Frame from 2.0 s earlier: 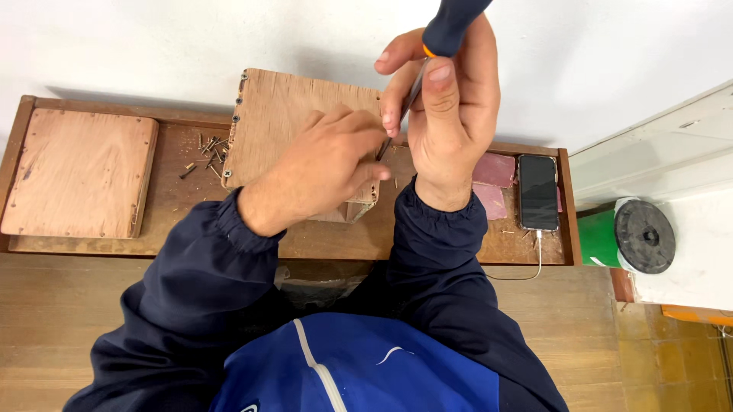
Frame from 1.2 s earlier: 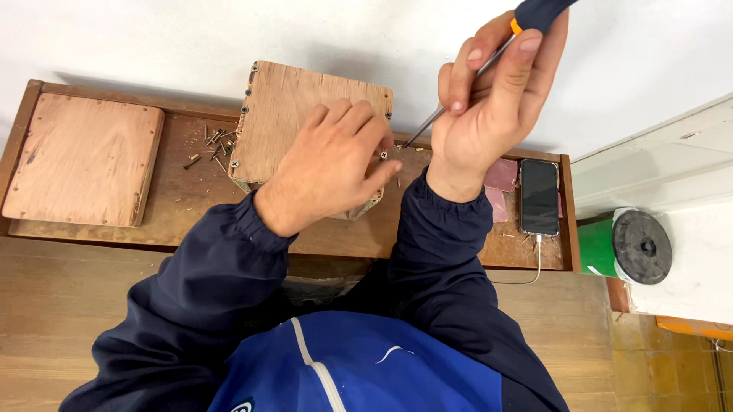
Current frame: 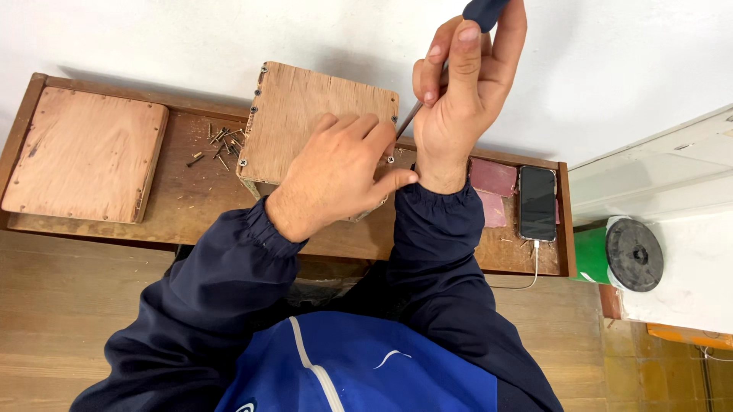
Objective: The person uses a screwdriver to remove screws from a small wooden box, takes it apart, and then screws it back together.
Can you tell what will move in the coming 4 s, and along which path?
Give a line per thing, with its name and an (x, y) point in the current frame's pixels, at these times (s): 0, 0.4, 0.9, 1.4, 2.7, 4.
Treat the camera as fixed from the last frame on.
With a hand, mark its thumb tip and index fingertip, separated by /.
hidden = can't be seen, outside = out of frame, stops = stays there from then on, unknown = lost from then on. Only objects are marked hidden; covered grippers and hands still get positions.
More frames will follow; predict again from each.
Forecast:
navy and orange screwdriver: (470, 27) (467, 29) (460, 27) (462, 32) (504, 29) (520, 34)
left hand: (414, 174)/(378, 156) (399, 168)/(378, 162) (402, 168)/(381, 165) (410, 150)/(382, 149) (362, 119)/(362, 102) (389, 132)/(382, 138)
right hand: (472, 31)/outside (470, 30)/outside (484, 28)/(452, 6) (498, 28)/(433, 11) (536, 30)/(494, 13) (549, 32)/(507, 17)

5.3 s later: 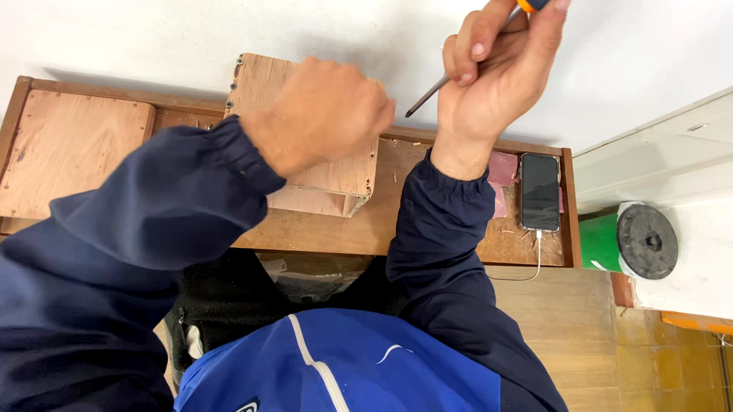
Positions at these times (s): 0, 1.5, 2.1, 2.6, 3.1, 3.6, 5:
navy and orange screwdriver: (522, 7) (469, 2) (453, 1) (450, 3) outside (441, 2) outside
left hand: (387, 98)/(347, 116) (173, 143)/(174, 136) (185, 132)/(188, 125) (361, 88)/(358, 53) (393, 94)/(392, 93) (400, 100)/(386, 88) (398, 93)/(402, 98)
right hand: (562, 5)/(494, 31) (494, 2)/outside (478, 5)/outside (474, 5)/outside outside (461, 8)/outside (503, 3)/outside

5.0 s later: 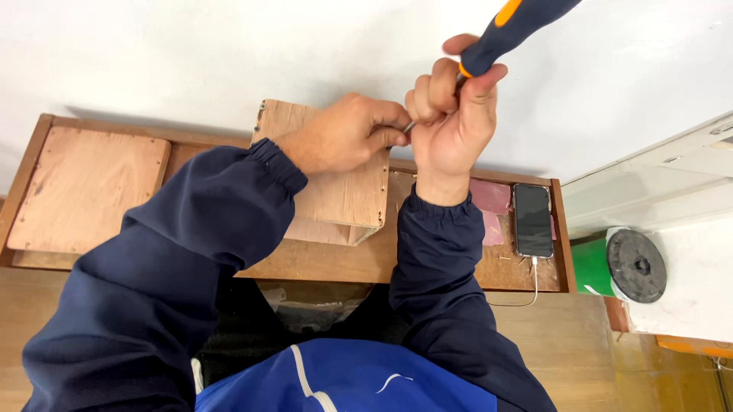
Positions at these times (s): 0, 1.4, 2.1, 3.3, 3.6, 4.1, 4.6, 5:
navy and orange screwdriver: (467, 69) (462, 70) (466, 54) (444, 57) (446, 56) (434, 45) (443, 37) (444, 47)
left hand: (403, 138)/(406, 141) (410, 140)/(397, 141) (413, 137)/(406, 137) (407, 142)/(398, 134) (411, 149)/(393, 131) (406, 139)/(398, 129) (409, 139)/(397, 129) (415, 140)/(406, 134)
right hand: (498, 73)/(444, 53) (451, 70)/(472, 55) (509, 61)/(487, 32) (431, 68)/(452, 22) (441, 68)/(454, 23) (406, 70)/(416, 39) (424, 68)/(422, 29) (427, 71)/(416, 47)

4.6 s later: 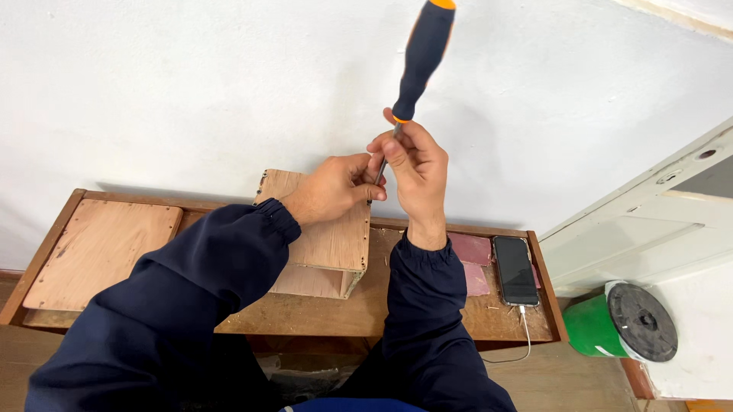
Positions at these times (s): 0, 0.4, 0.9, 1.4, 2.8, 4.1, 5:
navy and orange screwdriver: (402, 118) (403, 124) (407, 125) (401, 125) (465, 115) (457, 130) (429, 267)
small plywood box: (313, 236) (313, 236) (313, 236) (313, 236) (313, 236) (313, 236) (346, 251)
silver-headed screw: hidden hidden hidden hidden hidden (254, 240) (353, 310)
small dark screw: hidden hidden hidden hidden hidden (262, 200) (316, 277)
left hand: (387, 195)/(378, 187) (391, 195)/(385, 191) (382, 183)/(384, 190) (383, 190)/(376, 185) (382, 205)/(368, 196) (204, 229)/(206, 223) (304, 296)/(292, 255)
right hand: (390, 139)/(387, 113) (392, 141)/(383, 125) (385, 140)/(385, 125) (392, 139)/(377, 119) (447, 133)/(443, 109) (445, 149)/(433, 131) (427, 281)/(411, 264)

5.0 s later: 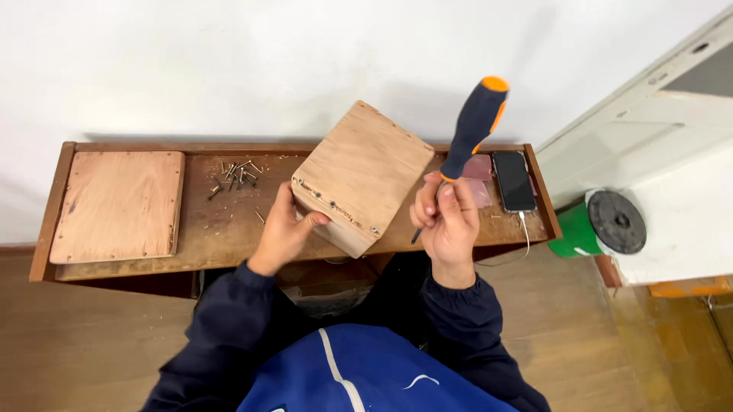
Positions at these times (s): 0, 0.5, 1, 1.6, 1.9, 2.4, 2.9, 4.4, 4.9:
navy and orange screwdriver: (449, 176) (492, 165) (470, 154) (465, 151) (477, 145) (468, 140) (510, 154) (387, 151) (410, 150)
silver-headed screw: (373, 230) (414, 214) (414, 214) hidden hidden hidden (412, 217) hidden hidden
small dark screw: (333, 205) (360, 211) hidden hidden hidden hidden hidden hidden (367, 202)
left hand: (327, 222)/(306, 188) (324, 226)/(292, 201) (412, 207)/(417, 197) (423, 213)/(409, 204) (434, 210)/(409, 193) (429, 203)/(417, 203) (416, 219)/(407, 209) (363, 209)/(366, 181) (365, 203)/(374, 203)
right hand: (448, 189)/(431, 176) (480, 176)/(475, 160) (461, 164)/(453, 153) (462, 166)/(452, 139) (448, 162)/(450, 135) (447, 161)/(447, 134) (487, 173)/(481, 140) (382, 167)/(362, 148) (382, 156)/(391, 127)

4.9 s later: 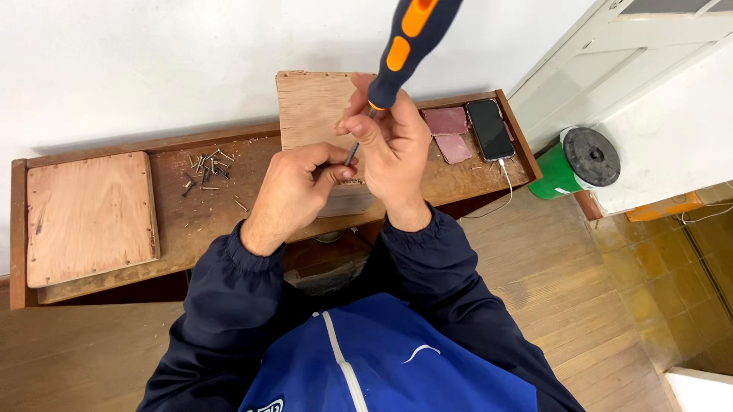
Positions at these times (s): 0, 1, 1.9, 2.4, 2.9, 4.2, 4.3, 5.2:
navy and orange screwdriver: (379, 102) (353, 109) (342, 108) (354, 105) (345, 112) (368, 103) (355, 106) (342, 105)
left hand: (343, 168)/(352, 167) (354, 173)/(336, 158) (355, 170)/(334, 163) (361, 173)/(330, 164) (352, 170)/(335, 163) (235, 148)/(236, 153) (218, 156)/(222, 164) (322, 166)/(335, 166)
right hand: (351, 112)/(356, 80) (349, 119)/(334, 74) (342, 128)/(316, 112) (336, 130)/(328, 105) (332, 135)/(324, 110) (365, 116)/(335, 104) (351, 119)/(322, 109) (330, 119)/(318, 100)

